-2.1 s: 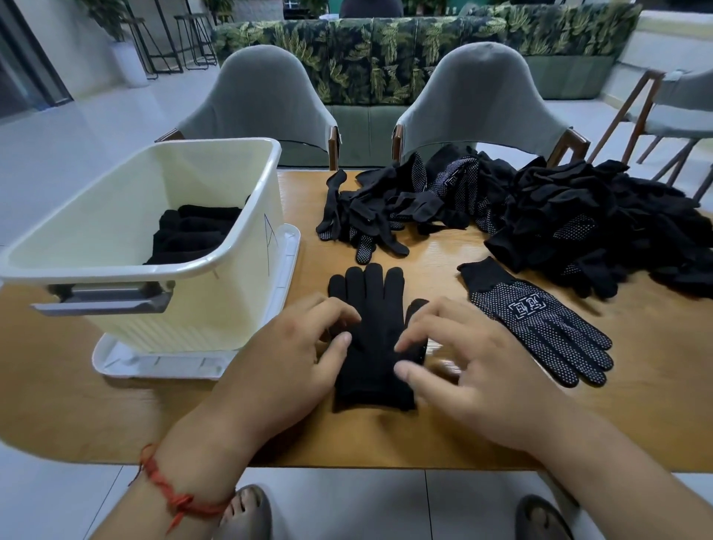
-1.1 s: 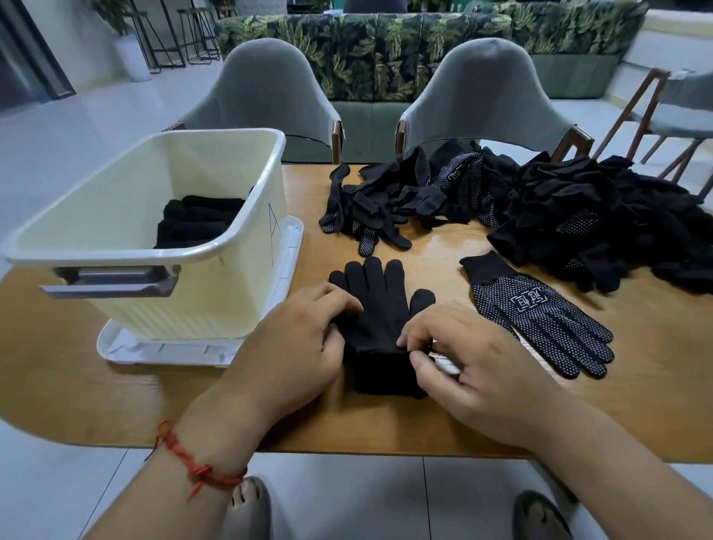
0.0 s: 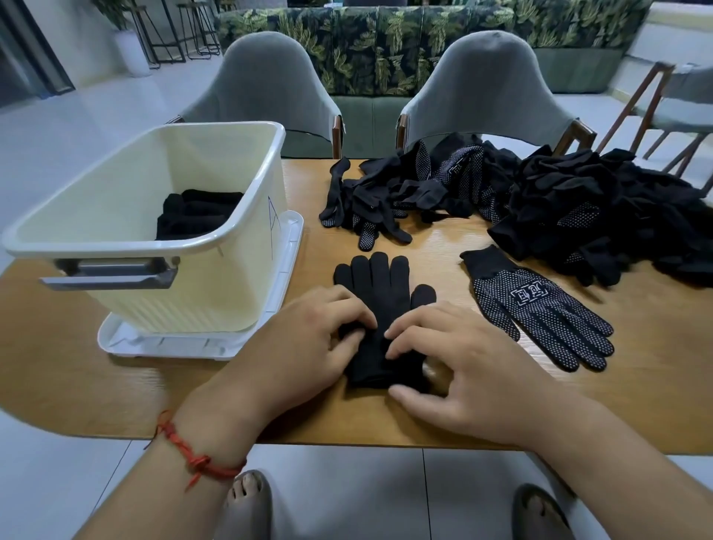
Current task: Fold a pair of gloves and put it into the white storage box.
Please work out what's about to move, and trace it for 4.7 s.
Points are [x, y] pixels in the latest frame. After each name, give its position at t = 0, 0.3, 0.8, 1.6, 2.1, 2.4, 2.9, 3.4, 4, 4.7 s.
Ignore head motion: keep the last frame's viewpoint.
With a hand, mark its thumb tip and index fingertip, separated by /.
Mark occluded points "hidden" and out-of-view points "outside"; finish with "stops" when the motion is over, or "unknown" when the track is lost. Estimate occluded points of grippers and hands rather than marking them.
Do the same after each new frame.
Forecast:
pair of black gloves: [382, 320] [382, 319] [387, 328] [395, 335] [388, 342] [397, 347] [400, 324] [403, 338] [406, 321] [407, 304]
left hand: [362, 331]/[376, 328] [341, 352]/[381, 330] [369, 346]/[380, 336] [378, 319]/[360, 285] [372, 325]/[352, 315] [392, 372]/[392, 344] [383, 312]/[389, 305] [404, 316]/[403, 307] [387, 310]/[392, 300] [394, 305]/[393, 287]
right hand: [394, 389]/[393, 363] [401, 363]/[403, 357] [396, 374]/[388, 312] [424, 329]/[419, 287] [424, 343]/[388, 326] [426, 333]/[393, 325] [408, 331]/[405, 327] [420, 319]/[413, 325] [425, 327]/[421, 313] [434, 306]/[418, 282]

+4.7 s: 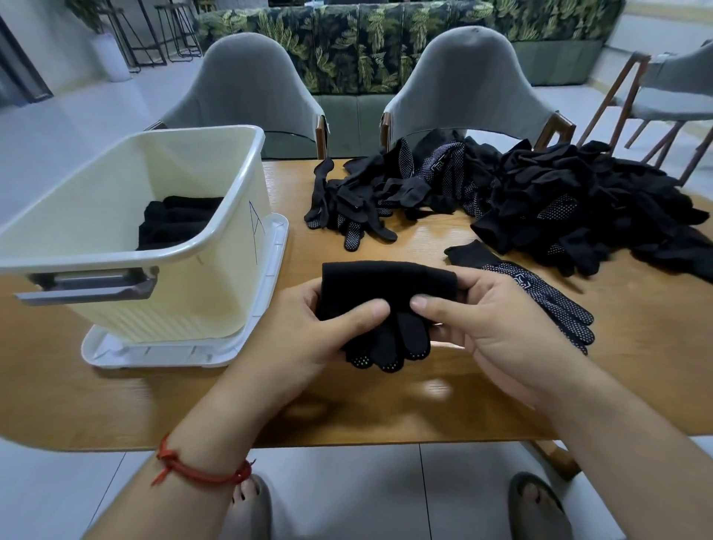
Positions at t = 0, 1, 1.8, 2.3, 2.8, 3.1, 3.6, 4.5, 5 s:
pair of black gloves: [390, 303] [388, 303] [382, 269] [179, 188] [122, 232] [162, 258] [165, 261] [162, 249] [162, 249]
left hand: [377, 305]/[376, 287] [355, 310]/[378, 290] [369, 285]/[362, 256] [184, 227]/[167, 168] outside outside [1, 245]/outside [222, 246]/[276, 213] [300, 297]/[347, 274]
right hand: [417, 304]/[401, 281] [439, 295]/[444, 287] [398, 285]/[424, 246] [215, 216]/[196, 183] [113, 216]/[110, 203] [171, 256]/[163, 263] [163, 260]/[168, 252] [367, 166]/[340, 178] [357, 213]/[344, 199]

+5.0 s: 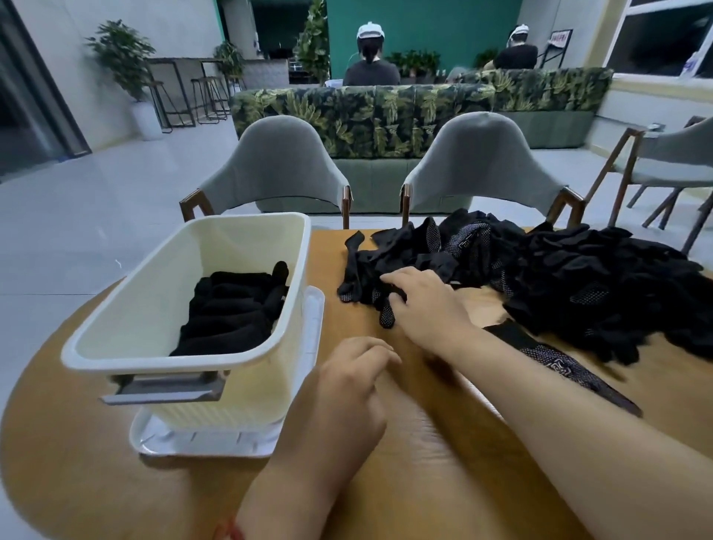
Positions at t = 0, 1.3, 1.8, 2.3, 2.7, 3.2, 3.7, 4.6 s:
black glove with white dots: [557, 365] [557, 365] [557, 365] [557, 365] [557, 365] [554, 398] [568, 433] [480, 319]
black glove with white dots: [390, 293] [478, 388] [435, 383] [420, 401] [424, 399] [426, 395] [431, 403] [445, 409]
left hand: [354, 388]/[397, 363] [423, 333]/[428, 350] [437, 377]/[407, 313] [417, 390]/[397, 330] [403, 384]/[415, 348] [455, 416]/[452, 365] [464, 403]/[447, 349] [455, 420]/[424, 366]
right hand: [395, 292]/[381, 277] [520, 352]/[532, 336] [462, 348]/[460, 296] [447, 378]/[442, 323] [476, 358]/[451, 321] [520, 362]/[498, 319] [502, 373]/[495, 350] [467, 258]/[467, 249]

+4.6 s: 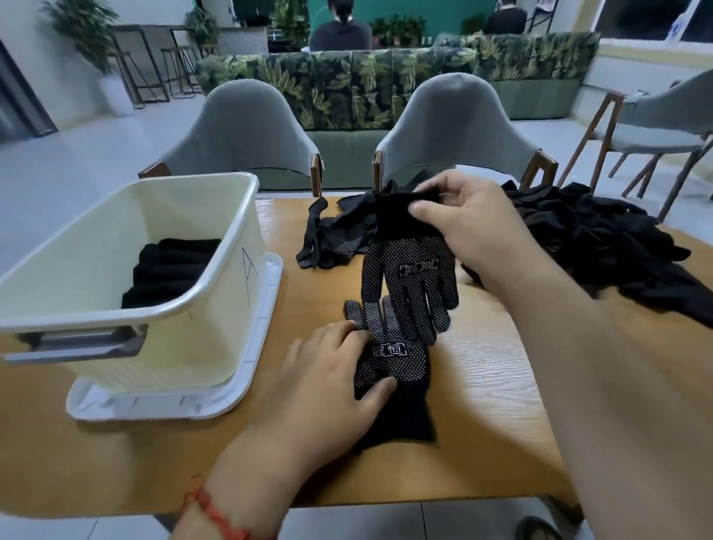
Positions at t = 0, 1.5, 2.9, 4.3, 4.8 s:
black glove with white dots: [412, 267] [387, 330] [390, 340] [392, 349] [396, 355]
black glove with white dots: [392, 365] [390, 384] [390, 380] [396, 375] [399, 370]
left hand: [397, 374]/[374, 324] [375, 371]/[376, 336] [362, 367]/[361, 325] [382, 401]/[386, 388] [387, 405]/[380, 411]
right hand: [413, 211]/[412, 201] [415, 372]/[383, 347] [417, 388]/[386, 358] [404, 354]/[391, 347] [389, 314]/[376, 279]

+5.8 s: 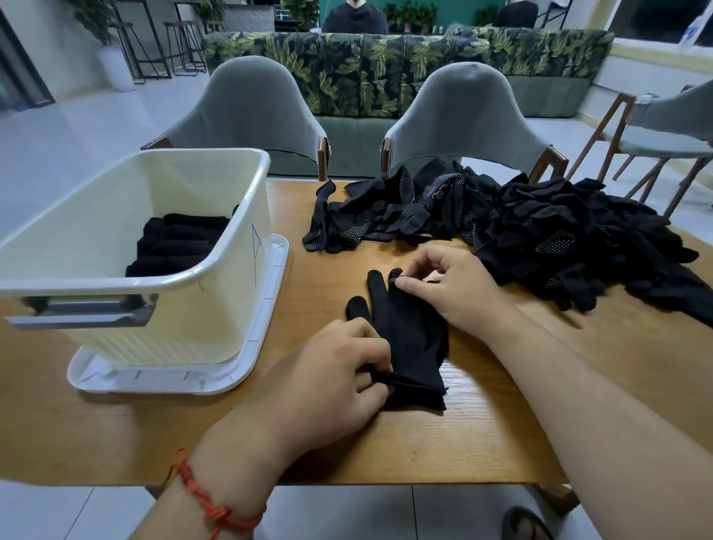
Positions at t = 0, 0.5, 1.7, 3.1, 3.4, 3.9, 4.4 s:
left hand: [393, 385]/[385, 382] [394, 386]/[386, 383] [396, 382]/[385, 367] [384, 376]/[412, 345] [399, 345]/[415, 333] [402, 334]/[384, 299] [408, 332]/[387, 312]
right hand: [397, 283]/[409, 279] [389, 316]/[377, 281] [428, 366]/[420, 360] [422, 396]/[415, 357] [434, 356]/[432, 357] [434, 330]/[429, 304] [440, 334]/[434, 321]

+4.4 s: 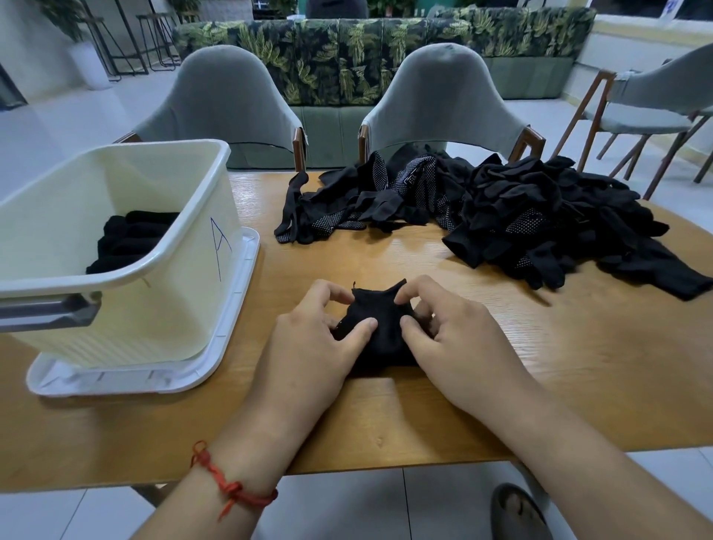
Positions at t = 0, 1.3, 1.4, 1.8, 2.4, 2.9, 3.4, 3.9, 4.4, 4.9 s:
black glove with white dots: [381, 331] [376, 329] [382, 329] [388, 331] [384, 326] [381, 318] [372, 315] [351, 272] [105, 194] [62, 256]
black glove with white dots: [381, 336] [376, 334] [382, 334] [388, 337] [384, 332] [381, 322] [372, 319] [352, 276] [106, 200] [63, 259]
left hand: [374, 318]/[352, 300] [364, 318]/[368, 313] [363, 314]/[366, 305] [341, 291]/[378, 314] [356, 320]/[371, 302] [342, 325]/[364, 293] [320, 319]/[354, 293] [314, 277]/[299, 270] [71, 224]/[9, 173] outside
right hand: [407, 318]/[400, 306] [388, 333]/[383, 335] [396, 328]/[388, 326] [404, 317]/[392, 312] [399, 333]/[391, 308] [423, 314]/[408, 295] [397, 318]/[419, 314] [373, 291]/[413, 259] [139, 203]/[108, 186] [52, 262]/[33, 246]

